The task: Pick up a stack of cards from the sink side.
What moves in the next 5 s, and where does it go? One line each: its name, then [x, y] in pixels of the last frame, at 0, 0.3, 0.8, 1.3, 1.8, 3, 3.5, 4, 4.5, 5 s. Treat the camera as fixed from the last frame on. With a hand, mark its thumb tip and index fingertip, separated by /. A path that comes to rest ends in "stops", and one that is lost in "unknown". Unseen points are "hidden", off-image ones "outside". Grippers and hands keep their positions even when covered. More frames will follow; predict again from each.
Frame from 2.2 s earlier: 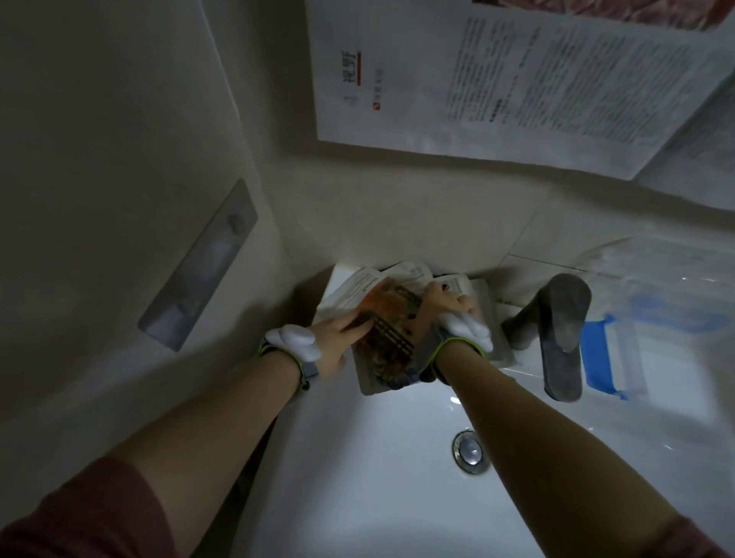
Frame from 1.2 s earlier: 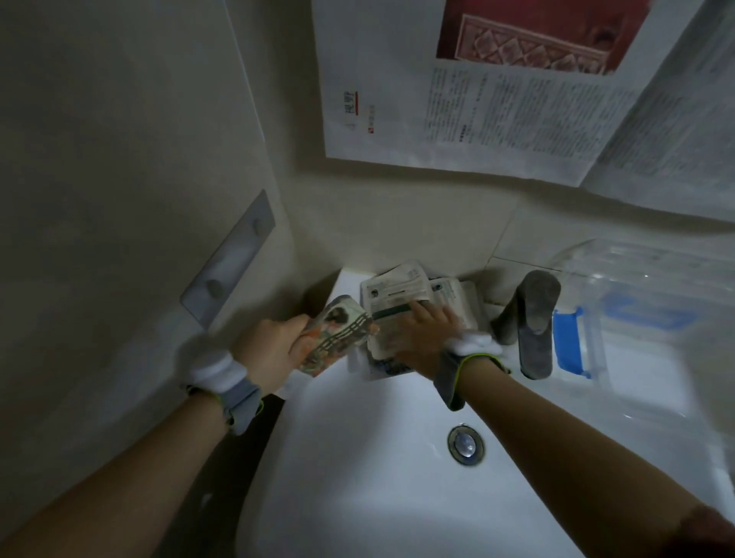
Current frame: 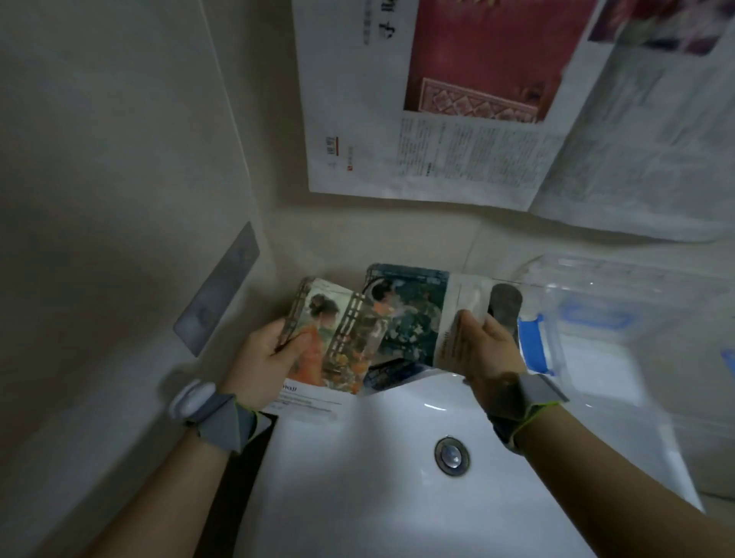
stack of illustrated cards with orange front: [325, 347] [358, 338] [347, 361] [321, 361] [309, 358] [326, 343] [344, 371] [346, 339] [361, 352] [355, 349]
green illustrated card: [427, 318] [416, 289] [380, 316] hidden hidden hidden hidden hidden hidden hidden
green illustrated card: hidden hidden [412, 320] [412, 320] [389, 319] [398, 326] [408, 323] [397, 275] [392, 284] hidden
left hand: [306, 332]/[317, 333] [335, 328]/[345, 319] [313, 343]/[321, 336] [304, 345]/[309, 333] [292, 337]/[307, 337] [299, 314]/[325, 315] [331, 324]/[352, 322] [311, 314]/[333, 314] [332, 324]/[350, 326] [338, 348]/[340, 327]
right hand: [463, 312]/[451, 315] [413, 355]/[409, 326] [390, 342]/[385, 334] [385, 336]/[382, 325] [376, 349]/[384, 326] [410, 312]/[402, 312] [412, 292]/[389, 307] [400, 303]/[378, 305] [363, 313]/[366, 304] [379, 339]/[367, 321]

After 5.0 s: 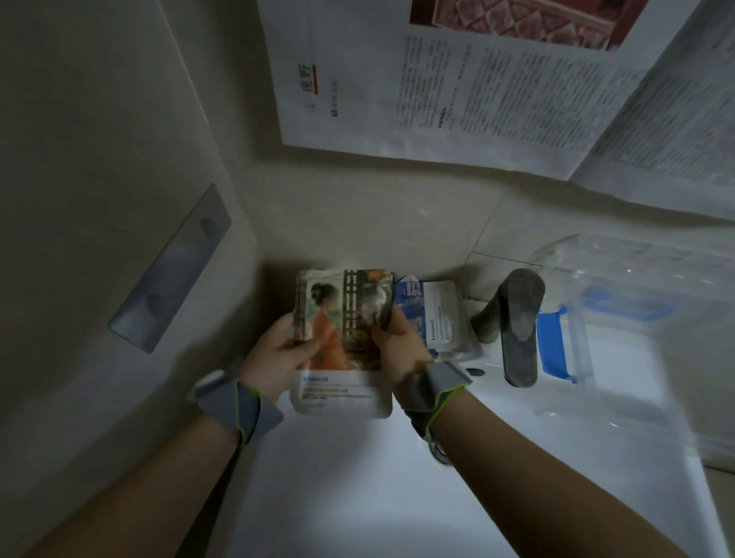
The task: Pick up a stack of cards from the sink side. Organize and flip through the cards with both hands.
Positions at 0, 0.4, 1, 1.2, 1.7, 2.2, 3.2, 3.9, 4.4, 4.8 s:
stack of illustrated cards with orange front: [342, 342] [307, 332] [295, 342] [320, 334] [345, 332] [316, 339] [337, 342] [368, 280] [358, 278] [363, 269]
blue illustrated card: [425, 314] [399, 305] [372, 262] [374, 286] [375, 321] [369, 336] [371, 292] hidden hidden hidden
left hand: [323, 340]/[325, 316] [280, 326]/[293, 306] [268, 327]/[293, 321] [292, 319]/[318, 311] [325, 323]/[342, 315] [336, 329]/[328, 333] [302, 327]/[316, 317] [347, 294]/[340, 267] [349, 299]/[336, 267] [345, 276]/[328, 248]
right hand: [370, 331]/[357, 308] [357, 332]/[367, 309] [405, 286]/[392, 255] [403, 281]/[389, 264] [374, 306]/[356, 329] [378, 342]/[371, 341] [375, 313]/[353, 316] [385, 301]/[389, 281] [380, 301]/[382, 272] [391, 296]/[388, 267]

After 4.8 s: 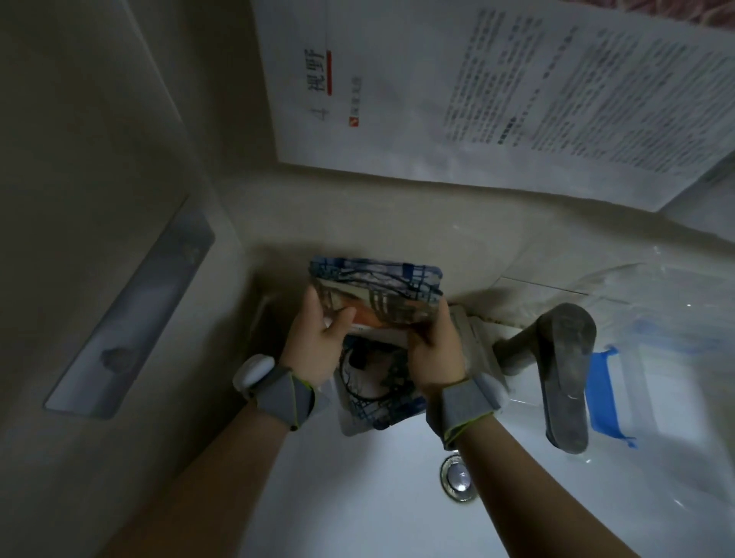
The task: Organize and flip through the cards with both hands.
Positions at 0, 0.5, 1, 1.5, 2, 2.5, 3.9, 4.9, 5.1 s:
stack of illustrated cards with orange front: [374, 296] [355, 378] [314, 389] [311, 404] [310, 402] [305, 414] [362, 487] [303, 462] [302, 471]
green illustrated card: hidden hidden [402, 348] [395, 348] [382, 341] [397, 339] [400, 407] hidden hidden
green illustrated card: hidden hidden hidden hidden hidden hidden [487, 458] [416, 339] [417, 333]
left hand: [353, 306]/[332, 269] [315, 346]/[321, 333] [272, 378]/[293, 363] [267, 396]/[290, 374] [265, 392]/[289, 373] [259, 404]/[281, 384] [315, 425]/[345, 411] [288, 484]/[290, 410] [289, 488]/[288, 421]
right hand: [407, 329]/[404, 294] [379, 404]/[368, 329] [390, 406]/[386, 349] [391, 401]/[386, 347] [367, 375]/[377, 307] [391, 327]/[392, 294] [357, 534]/[402, 400] [398, 373]/[408, 335] [414, 365]/[411, 329]

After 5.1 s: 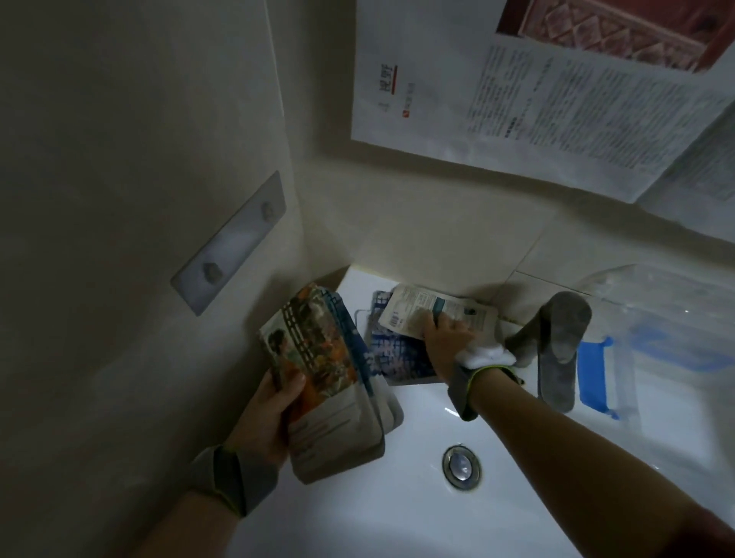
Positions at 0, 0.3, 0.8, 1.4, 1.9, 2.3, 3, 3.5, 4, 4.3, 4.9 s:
stack of illustrated cards with orange front: [327, 383] [345, 384] [380, 373] [443, 370] [424, 372] [422, 383] [445, 384] [409, 367] [362, 342] [342, 340] [347, 354]
green illustrated card: [436, 316] [436, 291] [501, 376] [552, 342] [654, 284] [562, 322] [497, 310] hidden hidden hidden hidden
blue illustrated card: hidden hidden hidden hidden hidden hidden hidden hidden [445, 321] [422, 323] [417, 320]
left hand: [318, 381]/[320, 352] [334, 377]/[336, 347] [370, 358]/[378, 342] [422, 346]/[457, 355] [421, 387]/[429, 343] [421, 387]/[427, 344] [437, 371]/[457, 363] [403, 350]/[406, 343] [360, 325]/[359, 327] [333, 327]/[349, 333] [345, 330]/[360, 342]
right hand: [430, 342]/[432, 314] [472, 301]/[462, 288] [521, 334]/[513, 354] [692, 337]/[517, 312] outside/[702, 271] [652, 291]/[624, 287] [494, 321]/[482, 318] [429, 357]/[439, 338] [440, 298]/[414, 325] [411, 354]/[426, 315] [398, 343]/[401, 332]

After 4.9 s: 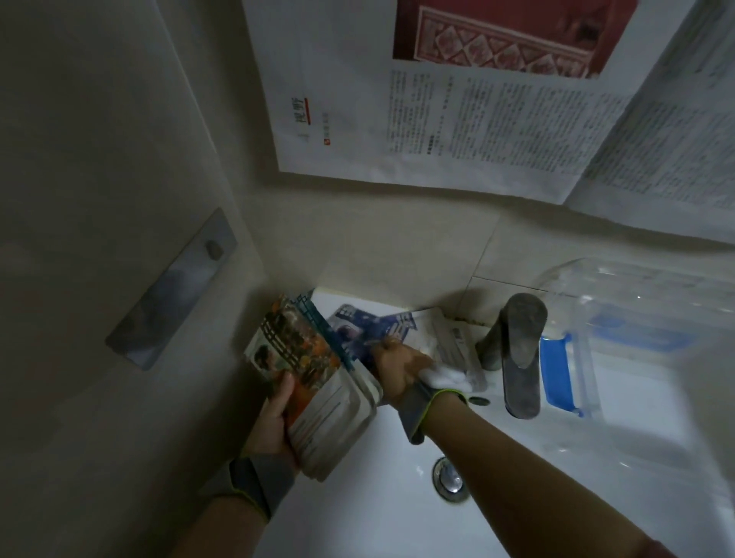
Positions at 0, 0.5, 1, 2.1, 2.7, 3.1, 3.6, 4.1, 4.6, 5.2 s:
stack of illustrated cards with orange front: [312, 385] [306, 379] [319, 356] [326, 357] [295, 351] [300, 356] [295, 360] [292, 363] [314, 377] [329, 412]
blue illustrated card: [385, 337] [378, 336] [384, 307] hidden hidden hidden hidden hidden hidden hidden
blue illustrated card: hidden hidden hidden [424, 342] [397, 344] [396, 340] [393, 337] [389, 323] [453, 298] [402, 369]
left hand: [303, 364]/[329, 368] [286, 364]/[320, 367] [302, 349]/[337, 349] [310, 355]/[310, 336] [269, 346]/[280, 342] [277, 351]/[289, 344] [273, 357]/[287, 346] [269, 359]/[291, 351] [289, 366]/[315, 356] [307, 408]/[332, 368]
right hand: [367, 364]/[371, 351] [381, 352]/[402, 324] [405, 312]/[395, 325] [370, 320]/[347, 333] [395, 381]/[387, 345] [380, 362]/[377, 354] [387, 355]/[409, 311] [415, 309]/[420, 299] [475, 291]/[489, 284] [422, 365]/[428, 353]

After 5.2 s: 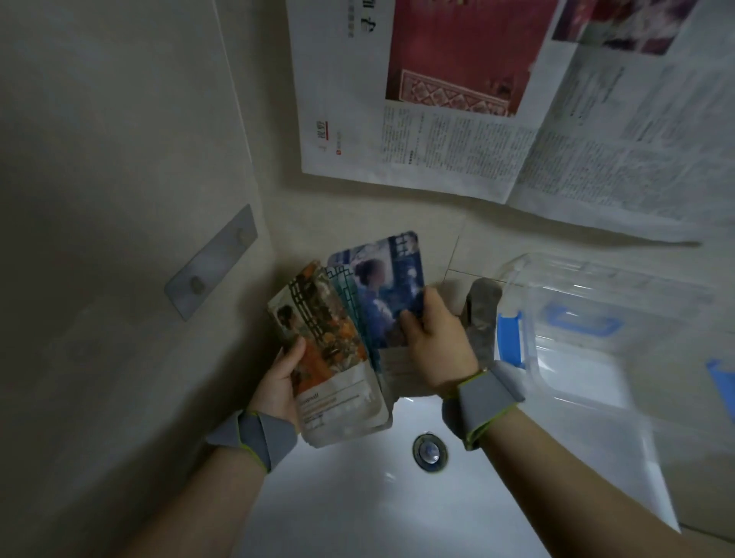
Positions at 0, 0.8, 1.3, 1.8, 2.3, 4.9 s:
stack of illustrated cards with orange front: [328, 354] [355, 298] [364, 280] [373, 285] [365, 277] [331, 336]
blue illustrated card: hidden hidden [356, 341] [356, 341] [356, 341] [406, 302]
left hand: [314, 336]/[331, 330] [348, 317]/[338, 288] [350, 299]/[340, 258] [364, 310]/[349, 282] [359, 298]/[357, 285] [307, 338]/[338, 328]
right hand: [399, 306]/[404, 303] [363, 325]/[371, 297] [366, 297]/[390, 264] [369, 308]/[388, 287] [365, 295]/[382, 285] [406, 307]/[400, 298]

